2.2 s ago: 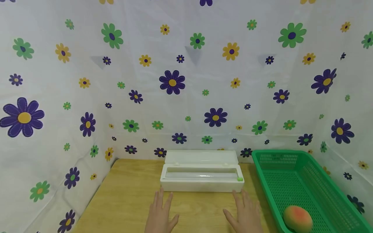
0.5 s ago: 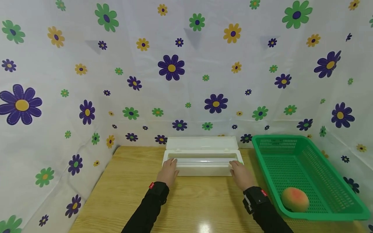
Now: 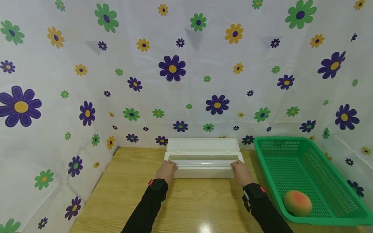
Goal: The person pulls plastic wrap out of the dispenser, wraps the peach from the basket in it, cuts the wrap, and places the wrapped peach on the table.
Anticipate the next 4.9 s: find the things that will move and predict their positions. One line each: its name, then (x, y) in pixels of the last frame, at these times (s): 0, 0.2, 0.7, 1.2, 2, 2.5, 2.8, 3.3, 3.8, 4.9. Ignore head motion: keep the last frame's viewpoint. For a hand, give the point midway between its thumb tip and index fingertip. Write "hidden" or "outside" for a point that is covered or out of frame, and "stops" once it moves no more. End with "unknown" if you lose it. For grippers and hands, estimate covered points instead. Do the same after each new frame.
right hand: (223, 164) (223, 163) (223, 162) (224, 160) (224, 154) (224, 153) (224, 151) (224, 149) (221, 150) (220, 150)

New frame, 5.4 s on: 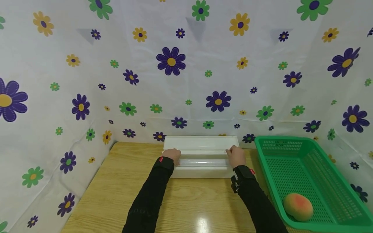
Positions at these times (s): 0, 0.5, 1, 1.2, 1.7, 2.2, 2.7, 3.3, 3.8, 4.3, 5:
clear plastic wrap: (203, 159) (203, 158) (203, 157) (204, 155) (204, 153) (205, 151) (205, 149) (206, 148) (205, 147) (205, 144) (205, 141)
right hand: (219, 149) (220, 150) (224, 151) (224, 150) (226, 146) (227, 143) (228, 139) (231, 136) (232, 132) (234, 128) (238, 123)

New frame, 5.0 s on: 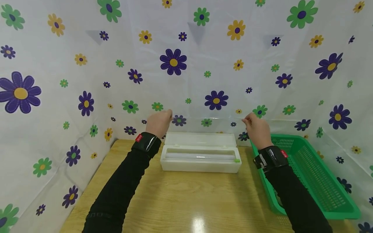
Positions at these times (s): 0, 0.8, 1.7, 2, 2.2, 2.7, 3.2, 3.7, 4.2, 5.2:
clear plastic wrap: (205, 136) (205, 134) (205, 135) (205, 137) (205, 141) (203, 167) (202, 189) (203, 200) stops
left hand: (167, 118) (165, 113) (161, 116) (157, 121) (154, 130) (150, 169) (153, 210) outside outside outside
right hand: (235, 120) (238, 115) (242, 115) (242, 119) (242, 127) (241, 172) (233, 212) (235, 229) outside unknown

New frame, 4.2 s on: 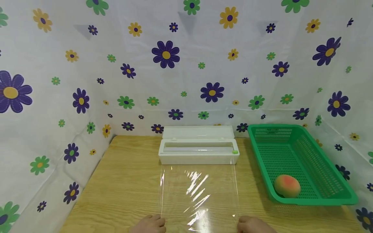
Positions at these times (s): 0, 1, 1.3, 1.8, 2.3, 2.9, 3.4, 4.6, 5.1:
left hand: (160, 229) outside (160, 231) (177, 225) (182, 228) (161, 226) (168, 217) (165, 228) (161, 224)

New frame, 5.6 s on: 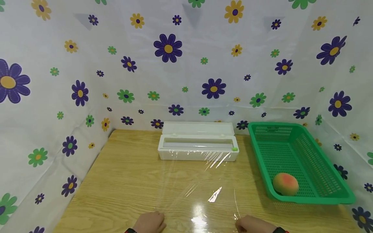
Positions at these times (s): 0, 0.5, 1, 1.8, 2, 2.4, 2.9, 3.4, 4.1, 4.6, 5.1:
peach: (286, 184) (286, 184) (286, 184) (286, 184) (286, 184) (286, 184) (284, 184) (283, 183) (282, 181) (281, 169) (258, 171)
left hand: (158, 218) (158, 218) (159, 218) (164, 206) (166, 207) (165, 209) (165, 209) (163, 209) (162, 207) (164, 207) (165, 207)
right hand: (231, 229) (230, 223) (227, 216) (237, 188) (245, 180) (261, 173) (269, 173) (272, 177) (272, 175) (270, 167) (248, 168)

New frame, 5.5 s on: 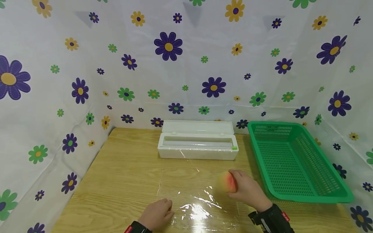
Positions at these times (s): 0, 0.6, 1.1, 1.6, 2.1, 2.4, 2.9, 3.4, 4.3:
clear plastic wrap: (198, 191) (197, 192) (197, 192) (197, 192) (197, 191) (197, 191) (198, 188) (198, 185) (199, 182)
peach: (227, 183) (201, 195) (197, 196) stops
left hand: (166, 206) (167, 206) (169, 213) (166, 217) (166, 215) (167, 212) (167, 204) (167, 198) (178, 199)
right hand: (220, 177) (194, 189) (189, 189) (191, 190) (214, 213) (219, 216) (221, 209) (213, 207) (217, 199)

